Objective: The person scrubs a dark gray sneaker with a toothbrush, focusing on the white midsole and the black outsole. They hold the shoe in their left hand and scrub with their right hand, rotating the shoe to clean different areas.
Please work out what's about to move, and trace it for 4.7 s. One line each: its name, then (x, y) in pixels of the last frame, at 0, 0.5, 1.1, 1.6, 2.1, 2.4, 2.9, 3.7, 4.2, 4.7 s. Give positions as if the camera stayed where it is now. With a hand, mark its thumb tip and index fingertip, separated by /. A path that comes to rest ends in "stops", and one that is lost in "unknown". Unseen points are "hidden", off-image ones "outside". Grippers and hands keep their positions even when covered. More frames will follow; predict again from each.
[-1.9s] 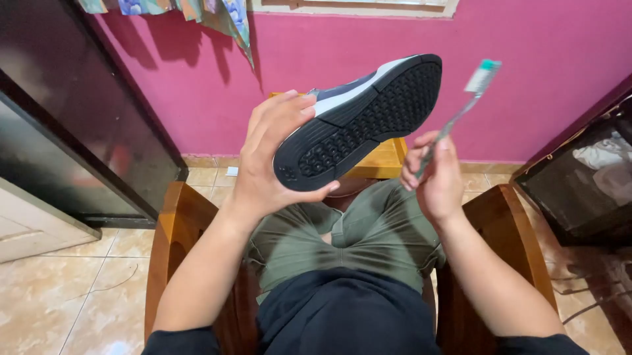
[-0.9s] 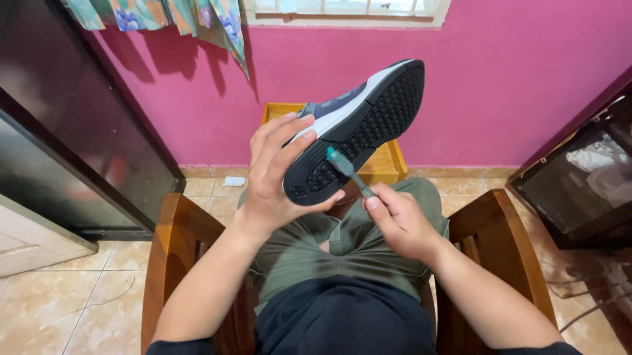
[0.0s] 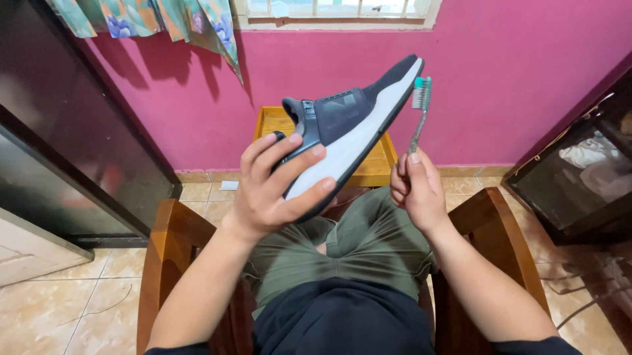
dark gray sneaker with white midsole: (344, 133) (334, 112) (337, 107) (341, 113) (343, 115) (342, 112) (340, 113) (340, 112) (345, 113) (346, 120)
toothbrush with green and white bristles: (416, 138) (382, 182) (385, 179) (435, 129) (389, 161) (404, 146) (387, 170) (406, 147) (382, 178) (432, 136)
left hand: (336, 193)/(336, 184) (307, 182)/(335, 194) (287, 181)/(338, 197) (285, 183)/(345, 204) (294, 176)/(345, 200) (291, 176)/(346, 197) (305, 183)/(347, 196) (301, 180)/(350, 196) (305, 176)/(350, 199) (310, 183)/(342, 209)
right hand: (415, 155)/(402, 172) (388, 191)/(383, 197) (393, 191)/(390, 197) (437, 152)/(415, 162) (396, 177)/(385, 183) (415, 166)/(403, 162) (400, 184)/(392, 189) (415, 169)/(407, 179) (394, 190)/(391, 205) (433, 156)/(417, 174)

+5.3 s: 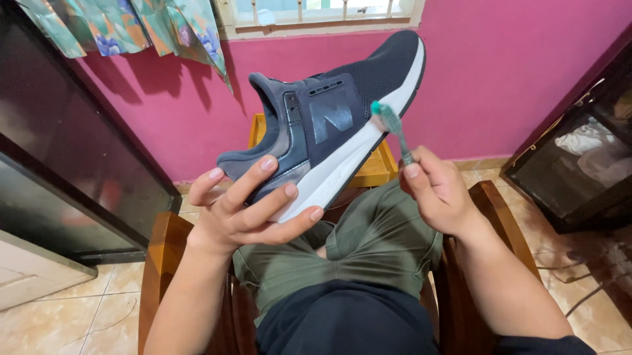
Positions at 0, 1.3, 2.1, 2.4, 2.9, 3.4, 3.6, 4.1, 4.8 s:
toothbrush with green and white bristles: (405, 151) (453, 148) (437, 133) (431, 133) (420, 136) (408, 210) (442, 157) (458, 140) (444, 136)
left hand: (293, 200)/(327, 216) (295, 188)/(322, 205) (317, 196)/(317, 199) (318, 199)/(319, 200) (319, 195)/(320, 196) (304, 172)/(313, 183) (307, 177)/(316, 187) (315, 178)/(322, 187) (316, 180)/(323, 189)
right hand: (410, 165)/(401, 182) (454, 162)/(431, 153) (440, 156)/(420, 157) (435, 153)/(415, 157) (426, 153)/(409, 158) (425, 214)/(406, 210) (455, 175)/(428, 176) (469, 160)/(440, 162) (454, 159)/(428, 151)

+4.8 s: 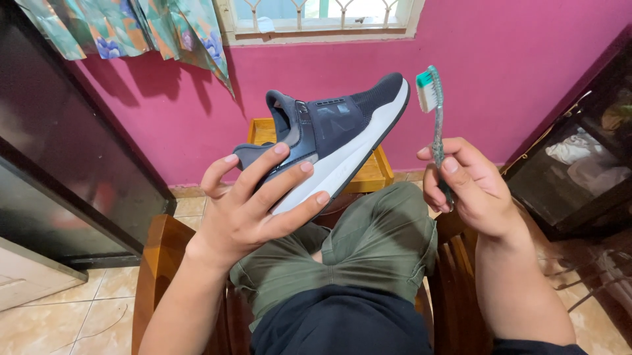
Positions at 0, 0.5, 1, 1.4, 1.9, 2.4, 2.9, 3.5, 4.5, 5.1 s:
dark gray sneaker with white midsole: (324, 136) (316, 135) (317, 125) (322, 129) (321, 126) (320, 126) (317, 125) (320, 126) (324, 127) (327, 129)
toothbrush with green and white bristles: (438, 143) (421, 139) (390, 175) (392, 173) (393, 186) (399, 165) (406, 154) (397, 172) (406, 155) (394, 171)
left hand: (315, 184)/(322, 192) (324, 258)/(310, 186) (319, 184)/(325, 191) (322, 190)/(332, 193) (328, 188)/(336, 191) (327, 189)/(334, 190) (321, 184)/(334, 187) (328, 187)/(333, 190) (326, 188)/(333, 194) (322, 188)/(337, 196)
right hand: (448, 165)/(424, 157) (426, 159)/(415, 151) (405, 192)/(392, 176) (409, 188)/(393, 169) (415, 201)/(393, 183) (418, 186)/(401, 162) (427, 175)/(411, 153) (418, 191)/(400, 169) (421, 177)/(411, 150) (410, 188)/(396, 162)

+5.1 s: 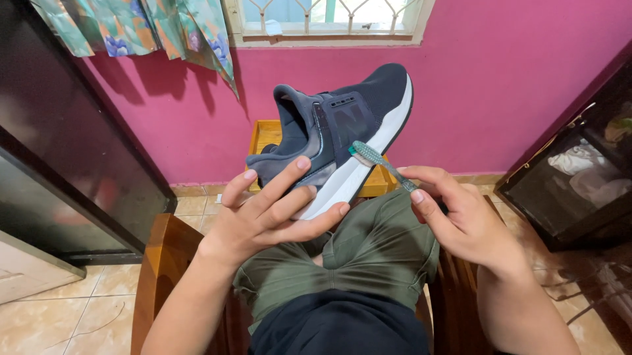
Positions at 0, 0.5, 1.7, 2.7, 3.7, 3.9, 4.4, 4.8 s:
dark gray sneaker with white midsole: (335, 136) (341, 142) (345, 146) (339, 141) (336, 140) (333, 135) stops
toothbrush with green and white bristles: (400, 178) (405, 163) (403, 175) (396, 170) (383, 173) (394, 155) (414, 135) (395, 160)
left hand: (327, 194)/(343, 203) (336, 208)/(347, 209) (342, 211)/(352, 209) (335, 198)/(349, 205) (335, 197)/(348, 199) (332, 194)/(344, 198) (332, 194)/(344, 200) (328, 190)/(339, 195)
right hand: (415, 196)/(402, 170) (421, 184)/(410, 157) (422, 193)/(412, 172) (411, 188)/(398, 162) (395, 195)/(384, 168) (406, 175)/(400, 148) (419, 163)/(415, 138) (411, 180)/(400, 156)

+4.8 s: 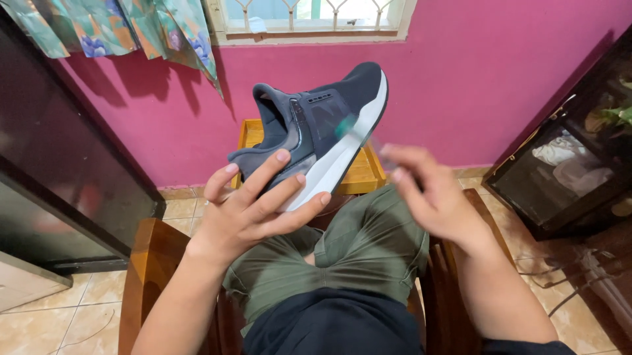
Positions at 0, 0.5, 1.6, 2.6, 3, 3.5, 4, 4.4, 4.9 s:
dark gray sneaker with white midsole: (314, 132) (316, 134) (314, 153) (314, 149) (312, 146) (326, 156) (342, 159) (344, 164) (345, 168)
toothbrush with green and white bristles: (381, 155) (390, 142) (362, 157) (364, 163) (365, 162) (437, 122) (461, 136) (464, 141) (452, 144)
left hand: (315, 188)/(325, 192) (314, 185)/(325, 192) (314, 209)/(260, 148) (317, 219)/(253, 166) (316, 223)/(247, 171) (293, 223)/(250, 145) (298, 210)/(291, 136) (301, 202)/(298, 139) (299, 212)/(298, 143)
right hand: (397, 174)/(387, 151) (403, 164)/(394, 139) (369, 177)/(371, 171) (367, 179)/(372, 168) (369, 178)/(372, 167) (443, 133)/(418, 165) (438, 142)/(414, 140) (436, 154)/(417, 135) (427, 157)/(404, 136)

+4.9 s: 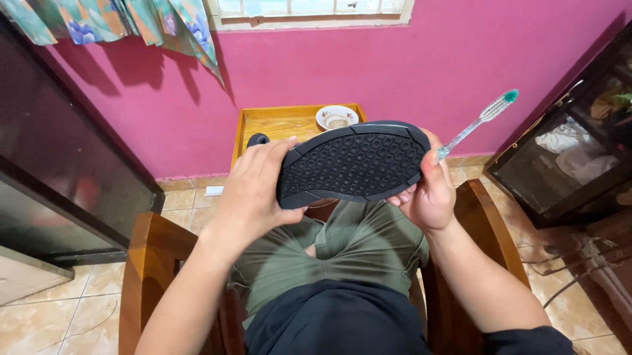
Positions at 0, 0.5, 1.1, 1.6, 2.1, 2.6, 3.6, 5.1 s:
dark gray sneaker with white midsole: (346, 164) (343, 168) (340, 172) (336, 163) (335, 164) (337, 166) (335, 167) (312, 149)
toothbrush with green and white bristles: (457, 139) (442, 146) (432, 150) (419, 146) (419, 146) (425, 144) (422, 146) (386, 134)
left hand: (299, 210)/(296, 139) (308, 209)/(294, 140) (317, 203)/(291, 151) (312, 199)/(284, 147) (314, 201)/(285, 146) (313, 203)/(287, 149) (308, 200)/(282, 145) (294, 183)/(264, 140)
right hand: (431, 152)/(407, 131) (414, 157)/(390, 132) (408, 167)/(385, 138) (390, 175)/(385, 144) (386, 173)/(385, 149) (387, 179)/(390, 161) (383, 175)/(386, 163) (390, 157)/(387, 132)

